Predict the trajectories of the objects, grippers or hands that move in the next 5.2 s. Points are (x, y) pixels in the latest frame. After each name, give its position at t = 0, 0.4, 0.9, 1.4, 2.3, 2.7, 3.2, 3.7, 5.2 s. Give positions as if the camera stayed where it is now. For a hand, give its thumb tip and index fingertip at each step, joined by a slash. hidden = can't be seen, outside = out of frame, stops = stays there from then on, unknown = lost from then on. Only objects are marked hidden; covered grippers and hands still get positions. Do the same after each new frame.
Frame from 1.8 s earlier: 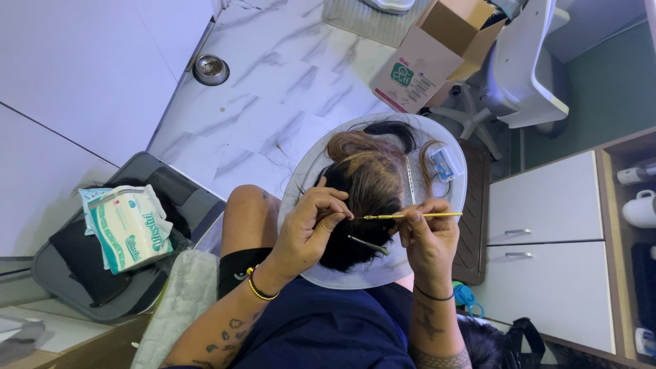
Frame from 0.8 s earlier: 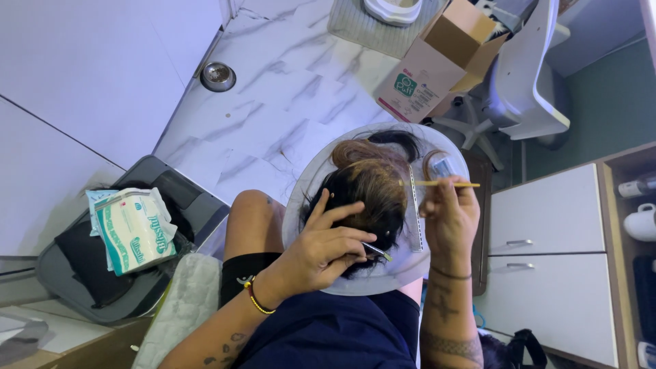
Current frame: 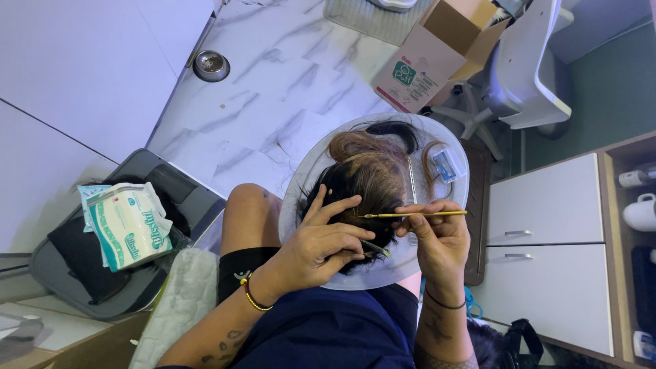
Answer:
yellow wig ventilating needle: (414, 214) (408, 209) (405, 210) (406, 210) (412, 213) (408, 172) (434, 159) (415, 215) (406, 209)
left hand: (369, 254)/(363, 253) (368, 255)/(362, 254) (343, 217)/(340, 215) (335, 214)/(335, 217) (338, 213)/(337, 215) (343, 223)/(340, 225) (364, 253)/(356, 256) (367, 253)/(361, 254) (339, 215)/(338, 217)
right hand: (416, 216)/(431, 209) (414, 206)/(422, 201) (404, 210)/(415, 202) (405, 210)/(416, 201) (416, 209)/(427, 207) (408, 168)/(419, 163) (432, 155)/(438, 160) (419, 216)/(429, 210) (406, 210)/(415, 202)

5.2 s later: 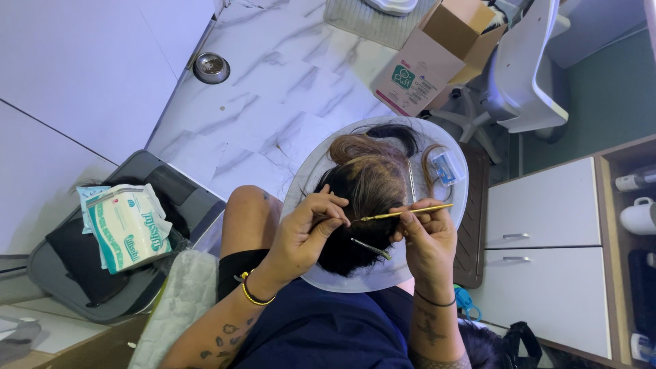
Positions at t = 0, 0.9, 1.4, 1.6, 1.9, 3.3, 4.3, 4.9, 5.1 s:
yellow wig ventilating needle: (406, 212) (414, 220) (416, 166) (433, 158) (438, 196) (406, 208) (411, 213) (423, 181) (453, 180)
left hand: (340, 218)/(339, 220) (347, 217)/(344, 218) (344, 224)/(340, 226) (364, 257)/(358, 257) (371, 255)/(365, 256) (356, 241)/(350, 238) (351, 219)/(348, 222) (349, 228)/(345, 228) (356, 258)/(357, 257)
right hand: (406, 213)/(416, 206) (418, 215)/(425, 214) (417, 162)/(425, 162) (431, 155)/(437, 158) (444, 189)/(447, 189) (407, 207)/(415, 199) (408, 213)/(421, 205) (421, 182)/(431, 179) (458, 180)/(458, 182)

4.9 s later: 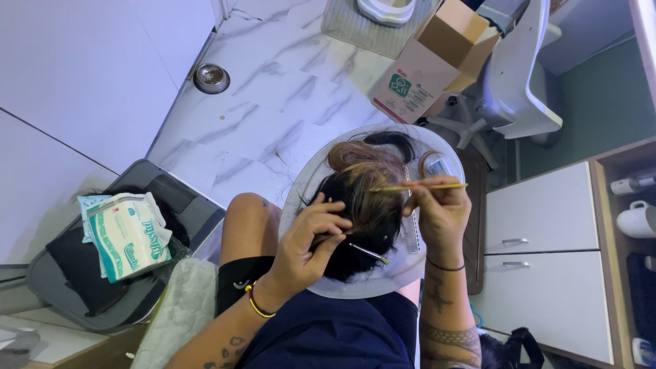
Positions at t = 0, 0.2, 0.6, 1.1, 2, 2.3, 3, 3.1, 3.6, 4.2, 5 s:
yellow wig ventilating needle: (418, 188) (447, 185) (417, 222) (412, 220) (403, 214) (403, 213) (403, 214) (403, 214) (410, 216) (407, 218) (394, 180)
left hand: (345, 234)/(341, 234) (352, 263)/(353, 263) (363, 257)/(359, 258) (362, 260)/(358, 261) (343, 229)/(340, 225) (335, 227)/(335, 228) (338, 229)/(337, 231) (338, 226)/(336, 230) (346, 229)/(343, 230) (336, 226)/(333, 229) (334, 228)/(330, 229)
right hand: (416, 188)/(426, 185) (452, 186)/(452, 188) (418, 225)/(428, 215) (413, 221)/(424, 216) (397, 216)/(410, 206) (400, 214)/(411, 206) (400, 214)/(410, 207) (400, 215)/(410, 207) (408, 213)/(418, 209) (405, 219)/(417, 213) (392, 180)/(402, 173)

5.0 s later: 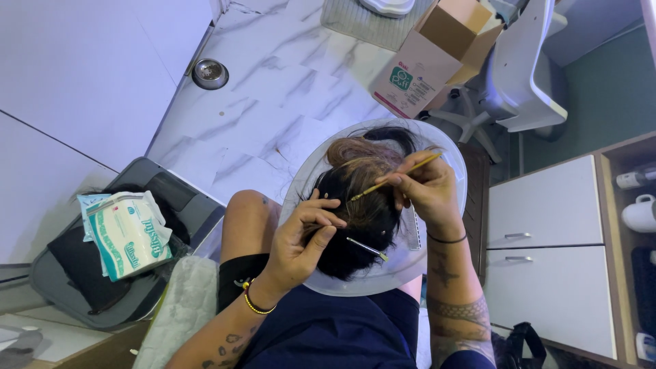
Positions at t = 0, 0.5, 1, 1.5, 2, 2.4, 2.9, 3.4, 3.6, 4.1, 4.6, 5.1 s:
yellow wig ventilating needle: (395, 176) (393, 140) (417, 218) (413, 224) (406, 216) (407, 215) (407, 215) (413, 215) (416, 217) (414, 224) (409, 166) (436, 202)
left hand: (333, 226)/(329, 228) (353, 271)/(352, 273) (359, 260)/(357, 264) (366, 262)/(360, 263) (366, 262)/(361, 265) (347, 227)/(341, 224) (338, 223)/(337, 225) (346, 224)/(344, 226) (348, 225)/(346, 226) (345, 224)/(342, 227) (346, 229)/(342, 230) (365, 256)/(361, 259)
right hand: (392, 176)/(402, 169) (385, 140)/(395, 142) (420, 220)/(422, 218) (412, 224)/(421, 220) (408, 214)/(413, 211) (401, 215)/(411, 208) (402, 216)/(413, 209) (411, 215)/(423, 211) (416, 213)/(425, 211) (416, 219)/(424, 218) (406, 162)/(416, 159) (441, 198)/(437, 203)

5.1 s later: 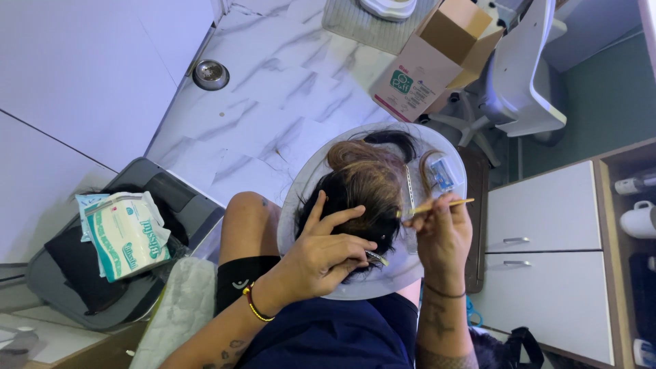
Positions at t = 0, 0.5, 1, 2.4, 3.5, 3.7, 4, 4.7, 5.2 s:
yellow wig ventilating needle: (437, 206) (415, 224) (409, 216) (411, 217) (415, 224) (415, 209) (416, 181) (459, 212) (423, 233)
left hand: (366, 260)/(361, 263) (372, 264)/(366, 265) (373, 264)/(367, 265) (346, 227)/(343, 229) (332, 226)/(330, 227) (341, 231)/(337, 232) (342, 229)/(339, 231) (335, 170)/(329, 166) (363, 267)/(360, 269)
right hand: (441, 203)/(438, 207) (415, 224)/(425, 218) (414, 213)/(419, 209) (409, 218)/(419, 210) (417, 221)/(426, 220) (414, 208)/(426, 206) (418, 179)/(427, 177) (465, 212)/(465, 214) (432, 229)/(439, 223)

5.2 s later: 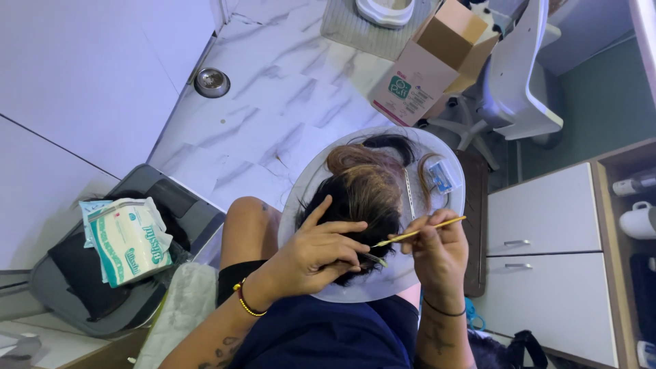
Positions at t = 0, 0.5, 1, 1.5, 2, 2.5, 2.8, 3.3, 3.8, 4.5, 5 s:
yellow wig ventilating needle: (420, 232) (410, 221) (407, 218) (402, 217) (401, 217) (406, 221) (410, 216) (441, 179) (411, 223) (400, 215) (403, 217)
left hand: (361, 263)/(358, 266) (362, 264)/(358, 263) (362, 265)/(358, 264) (344, 234)/(339, 229) (334, 222)/(333, 224) (343, 223)/(340, 225) (340, 223)/(339, 225) (354, 262)/(354, 268) (359, 265)/(355, 265) (366, 265)/(360, 264) (343, 225)/(338, 223)
right hand: (429, 227)/(435, 221) (413, 222)/(427, 216) (411, 216)/(423, 209) (400, 218)/(410, 209) (400, 217)/(409, 209) (405, 221)/(415, 215) (409, 215)/(420, 213) (437, 176)/(442, 179) (412, 224)/(424, 221) (403, 213)/(411, 208) (399, 218)/(408, 211)

